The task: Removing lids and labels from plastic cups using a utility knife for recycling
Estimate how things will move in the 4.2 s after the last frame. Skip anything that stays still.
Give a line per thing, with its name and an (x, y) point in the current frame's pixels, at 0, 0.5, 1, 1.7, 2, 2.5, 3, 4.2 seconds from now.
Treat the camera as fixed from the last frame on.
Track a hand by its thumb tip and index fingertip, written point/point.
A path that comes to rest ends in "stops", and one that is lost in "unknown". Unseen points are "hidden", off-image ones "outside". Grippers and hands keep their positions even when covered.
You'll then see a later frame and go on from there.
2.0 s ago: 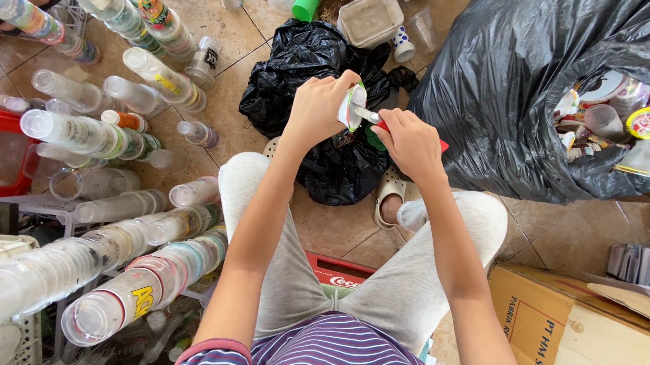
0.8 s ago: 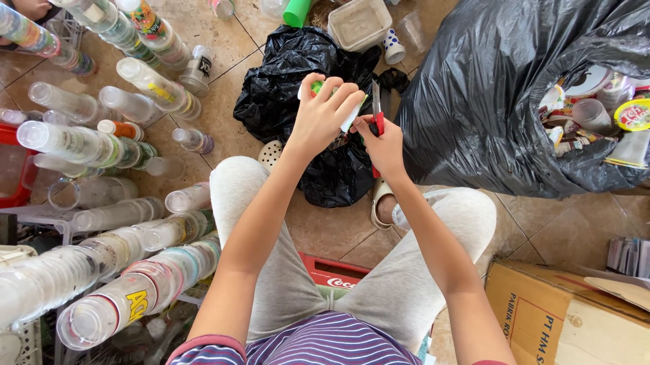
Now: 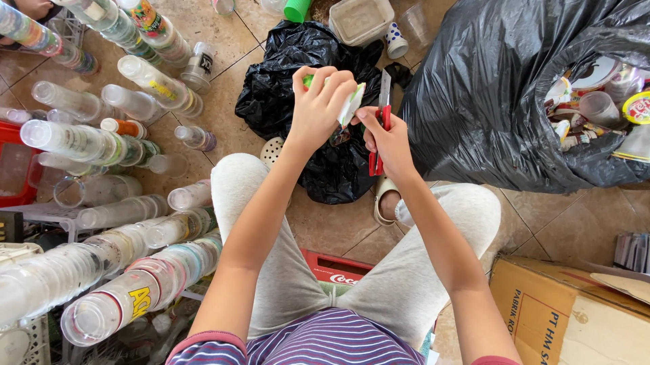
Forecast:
plastic cup with green and red rim: (345, 101) (347, 102) (346, 90) (321, 89) (329, 89) (342, 100) (345, 102) (346, 107)
red utility knife: (381, 124) (380, 127) (386, 118) (376, 122) (390, 107) (392, 126) (391, 127) (394, 121)
left hand: (355, 100)/(354, 84) (361, 102)/(362, 88) (360, 105)/(332, 68) (331, 93)/(320, 67) (343, 101)/(327, 70) (347, 91)/(342, 72) (349, 119)/(342, 78) (358, 120)/(351, 90)
right hand: (365, 113)/(358, 115) (363, 114)/(362, 117) (368, 111)/(366, 112) (357, 121)/(360, 121) (387, 91)/(380, 80) (370, 118)/(384, 116) (370, 121)/(381, 121) (373, 116)/(382, 118)

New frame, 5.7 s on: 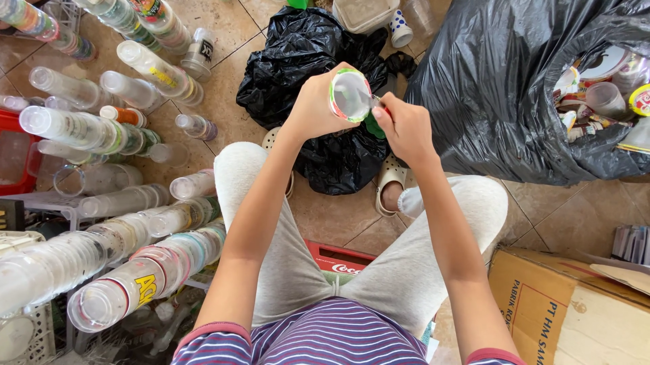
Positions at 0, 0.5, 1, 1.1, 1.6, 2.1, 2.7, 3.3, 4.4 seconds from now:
plastic cup with green and red rim: (349, 95) (350, 98) (356, 106) (353, 102) (356, 100) (372, 86) (357, 89) (357, 103) (349, 97)
red utility knife: (394, 113) (389, 115) (393, 114) (392, 117) (401, 102) (406, 105) (403, 112) (400, 113) (389, 119)
left hand: (361, 120)/(359, 87) (359, 121)/(361, 82) (364, 129)/(368, 92) (361, 125)/(365, 87) (363, 126)/(357, 79) (376, 116)/(370, 57) (355, 94)/(360, 70) (348, 102)/(361, 87) (340, 96)/(352, 81)
right hand: (375, 109)/(384, 113) (376, 114)/(381, 118) (379, 108)/(384, 113) (377, 113)/(384, 119) (396, 97)/(390, 107) (394, 94)/(389, 97) (384, 105)/(390, 105) (385, 105)/(390, 109) (376, 111)/(381, 117)

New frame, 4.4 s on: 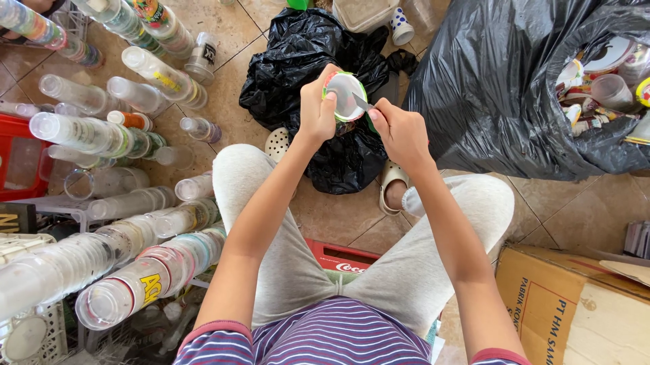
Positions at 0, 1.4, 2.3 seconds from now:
plastic cup with green and red rim: (345, 98) (355, 114) (345, 102)
left hand: (336, 98)/(347, 82) (344, 107)/(364, 104) (334, 96)/(347, 88)

